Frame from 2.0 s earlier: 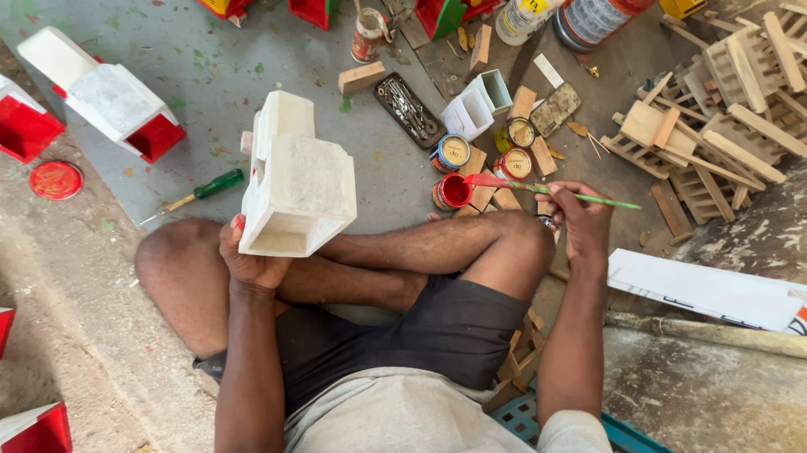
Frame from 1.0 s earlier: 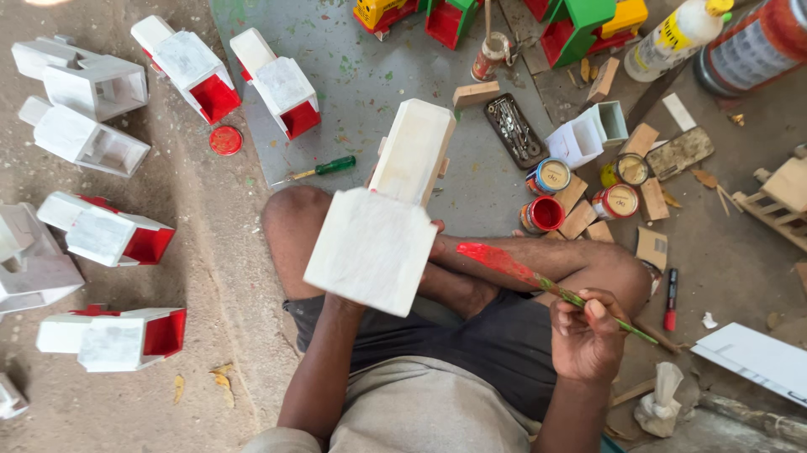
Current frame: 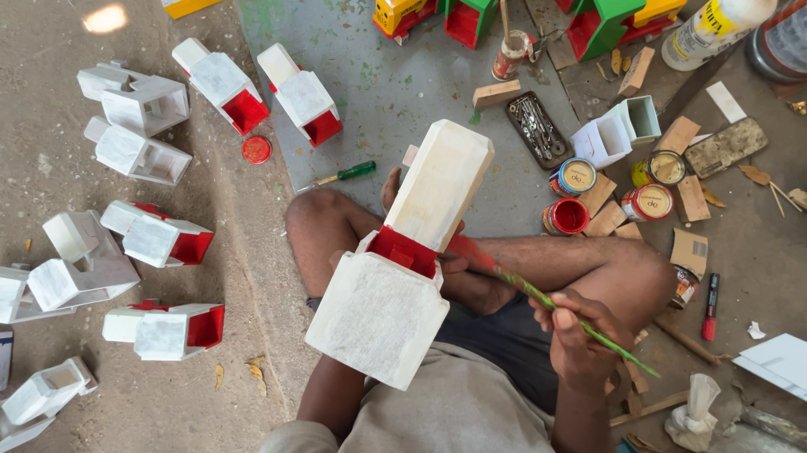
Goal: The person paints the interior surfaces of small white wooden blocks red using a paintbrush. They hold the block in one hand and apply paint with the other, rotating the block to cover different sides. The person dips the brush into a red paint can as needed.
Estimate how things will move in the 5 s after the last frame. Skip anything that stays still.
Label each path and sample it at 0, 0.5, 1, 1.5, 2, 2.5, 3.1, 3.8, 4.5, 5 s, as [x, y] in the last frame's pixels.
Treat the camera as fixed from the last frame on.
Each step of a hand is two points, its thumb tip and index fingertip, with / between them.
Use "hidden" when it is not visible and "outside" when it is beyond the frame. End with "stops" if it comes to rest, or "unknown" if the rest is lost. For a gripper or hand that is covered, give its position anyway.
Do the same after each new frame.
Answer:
white wooden toy truck body: [401, 257] [393, 249] [387, 246] [383, 239] [384, 239] [391, 242] [389, 242] [382, 240] [379, 214] [386, 208]
green-handled paintbrush: [545, 299] [534, 304] [530, 303] [531, 300] [549, 304] [561, 309] [540, 302] [538, 300] [522, 294] [528, 297]
left hand: [470, 220]/[427, 184] [460, 217]/[427, 189] [390, 236]/[399, 176] [378, 238]/[401, 182] [373, 236]/[401, 183] [379, 226]/[409, 175] [372, 233]/[406, 181] [357, 251]/[395, 205] [349, 251]/[386, 208] [375, 247]/[404, 205]
right hand: [564, 314]/[560, 300] [546, 312]/[541, 298] [541, 310]/[536, 297] [538, 302]/[535, 290] [559, 306]/[554, 294] [570, 313]/[566, 298] [546, 307]/[539, 290] [543, 302]/[542, 289] [523, 295]/[525, 282] [526, 296]/[528, 284]

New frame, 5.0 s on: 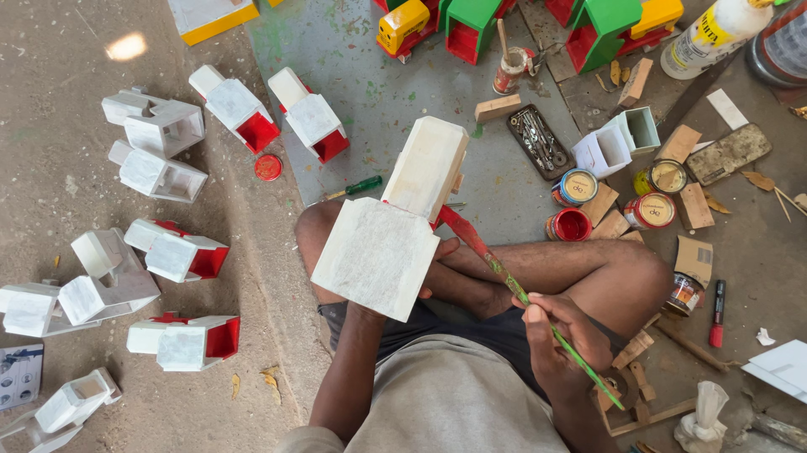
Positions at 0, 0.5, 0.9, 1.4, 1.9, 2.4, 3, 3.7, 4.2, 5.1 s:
white wooden toy truck body: [392, 221] [389, 224] [393, 226] [399, 219] [396, 219] [389, 226] [387, 230] [385, 234] [397, 237] [457, 176]
green-handled paintbrush: [532, 307] [533, 329] [523, 310] [530, 305] [521, 319] [534, 292] [516, 291] [523, 308] [542, 318] [610, 158]
left hand: [383, 259]/[410, 218] [352, 250]/[405, 213] [354, 240]/[408, 211] [354, 230]/[417, 207] [344, 231]/[405, 207] [373, 256]/[412, 211] [405, 286]/[415, 223] [380, 282]/[406, 227] [365, 271]/[398, 226] [428, 243]/[427, 176]
right hand: [531, 306]/[532, 294] [528, 333]/[533, 320] [506, 301]/[507, 288] [511, 295]/[515, 280] [490, 298]/[491, 281] [512, 280]/[513, 267] [514, 287]/[503, 274] [534, 308]/[524, 297] [548, 316]/[537, 305] [569, 248]/[601, 190]

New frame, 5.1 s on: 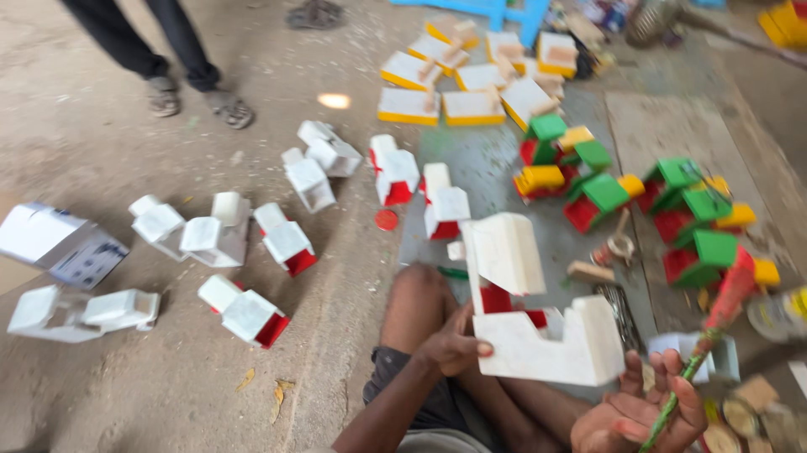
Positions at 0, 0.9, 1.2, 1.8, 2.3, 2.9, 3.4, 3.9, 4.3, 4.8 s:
white wooden toy truck body: [536, 308] [542, 330] [535, 338] [502, 317] [493, 318] [501, 318] [505, 309] [505, 309] [493, 317] [489, 317]
green-handled paintbrush: [696, 359] [716, 382] [709, 386] [691, 373] [621, 321] [627, 311] [638, 299] [633, 292] [622, 305] [613, 301]
left hand: [485, 351]/[505, 296] [512, 381]/[514, 309] [501, 374]/[504, 316] [492, 358]/[483, 313] [495, 355]/[484, 309] [499, 378]/[498, 334] [461, 337]/[433, 281] [452, 330]/[453, 294] [445, 342]/[450, 307] [450, 346]/[460, 315]
right hand: [632, 424]/[675, 387] [592, 379]/[694, 375] [572, 386]/[677, 382] [575, 351]/[655, 362] [557, 334]/[604, 333] [567, 311]/[602, 320] [579, 301]/[609, 311] [587, 295]/[616, 300] [573, 321]/[604, 321] [594, 337]/[608, 326]

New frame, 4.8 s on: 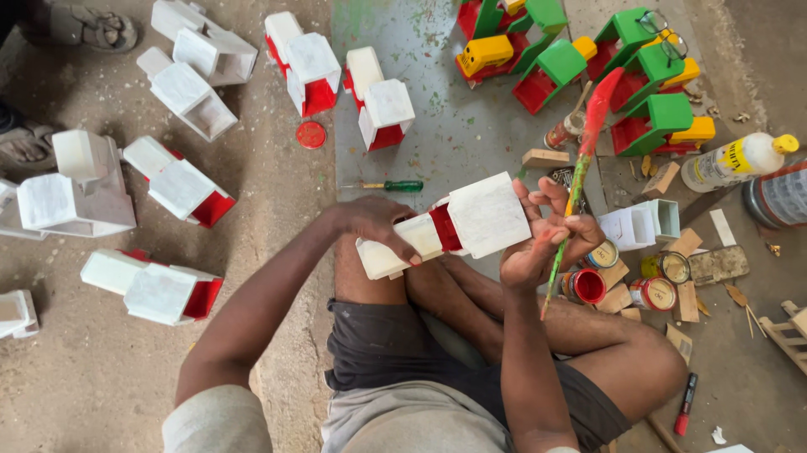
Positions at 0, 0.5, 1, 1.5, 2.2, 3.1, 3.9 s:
white wooden toy truck body: [448, 225] [456, 202] [432, 204] [428, 207] [437, 211] stops
green-handled paintbrush: [577, 189] [625, 225] [645, 265] [567, 249] [547, 237] [598, 294] [573, 284]
open red paint can: [584, 286] [584, 286] [584, 286] [569, 290] [546, 273] [518, 249] [518, 249]
left hand: [411, 262]/[414, 225] [438, 242]/[441, 209] [430, 246]/[438, 224] [429, 248]/[435, 221] [438, 251]/[438, 219] [429, 245]/[431, 216] [431, 247]/[432, 216]
right hand: [561, 230]/[571, 215] [650, 272]/[639, 253] [584, 279]/[623, 273] [542, 312]/[557, 264] [540, 291]/[538, 252] [595, 285]/[589, 282] [558, 273]/[565, 267]

